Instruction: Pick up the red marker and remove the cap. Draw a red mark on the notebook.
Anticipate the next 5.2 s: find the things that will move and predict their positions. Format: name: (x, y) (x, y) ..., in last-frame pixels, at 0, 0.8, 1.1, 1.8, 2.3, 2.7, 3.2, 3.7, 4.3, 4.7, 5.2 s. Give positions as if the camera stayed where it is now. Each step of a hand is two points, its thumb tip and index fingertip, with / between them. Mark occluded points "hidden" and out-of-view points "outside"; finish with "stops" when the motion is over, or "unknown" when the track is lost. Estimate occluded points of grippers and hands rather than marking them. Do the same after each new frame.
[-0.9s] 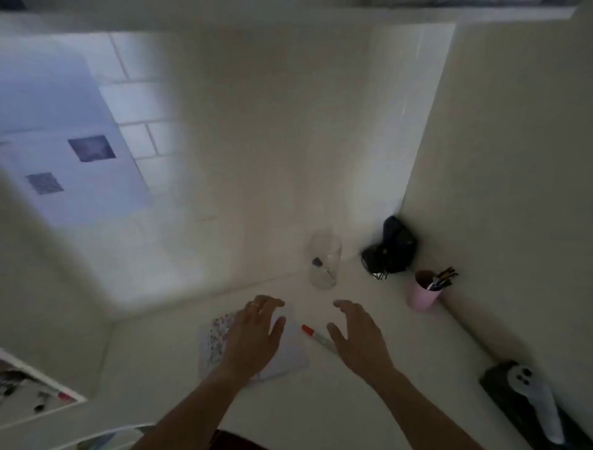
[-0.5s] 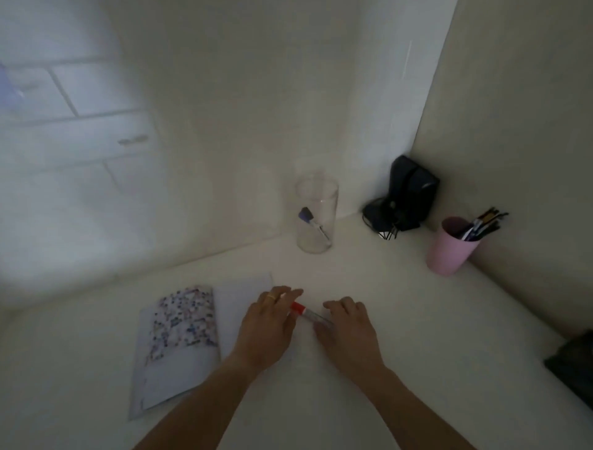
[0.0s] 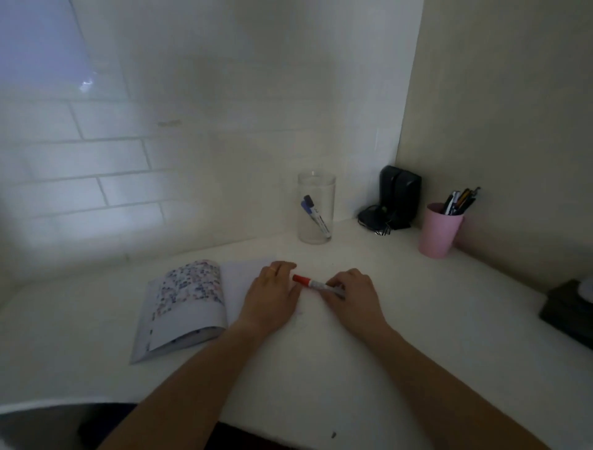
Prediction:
red whiteboard marker: (325, 288) (294, 262) (296, 262) (276, 242) (330, 234) (321, 231) (280, 254) (272, 259) (268, 261) stops
red marker cap: (301, 280) (264, 266) (277, 275) (261, 257) (231, 250) (265, 288) (244, 277) (238, 262) stops
open notebook with floral pattern: (219, 304) (262, 344) (278, 344) (282, 335) stops
left hand: (297, 286)/(291, 272) (323, 343)/(315, 307) (275, 292)/(273, 296) (279, 269)/(276, 275) (235, 243)/(229, 270) (289, 316)/(297, 302) (276, 304)/(268, 297) (269, 307)/(268, 281) stops
right hand: (323, 291)/(328, 290) (298, 261)/(295, 263) (302, 266)/(303, 271) (286, 257)/(283, 266) (346, 231)/(338, 233) (333, 237)/(328, 236) (287, 267)/(285, 264) (284, 283)/(284, 282) (283, 285)/(283, 285) stops

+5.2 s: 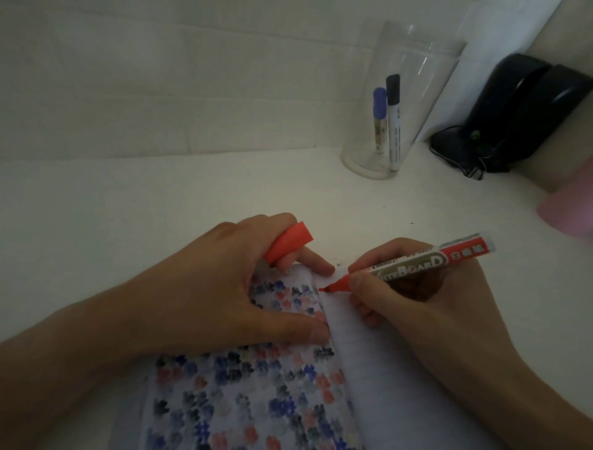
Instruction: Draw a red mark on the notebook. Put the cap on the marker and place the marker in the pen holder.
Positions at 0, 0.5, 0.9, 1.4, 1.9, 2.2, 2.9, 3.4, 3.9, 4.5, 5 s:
red whiteboard marker: (409, 265) (412, 266) (407, 271) (443, 256) (455, 238) (476, 219) (478, 213) (455, 212) (422, 224) outside (425, 50)
red marker cap: (289, 242) (289, 243) (288, 242) (289, 242) (289, 241) (304, 205) (351, 210) (365, 222) (344, 230) outside (410, 102)
left hand: (336, 342)/(331, 262) (335, 341)/(332, 260) (337, 341)/(332, 263) (335, 341)/(328, 259) (328, 313)/(323, 285) (303, 204)/(313, 235) (342, 227)/(345, 200) (364, 237)/(357, 209) (345, 230)/(342, 220) (319, 201)/(327, 184) (312, 195)/(324, 186)
right hand: (350, 280)/(353, 279) (353, 282)/(354, 279) (347, 286)/(348, 285) (383, 263)/(381, 268) (409, 228)/(413, 217) (456, 200)/(442, 223) (456, 219)/(475, 199) (461, 216)/(477, 196) (428, 227)/(427, 211) outside (444, 4)/outside

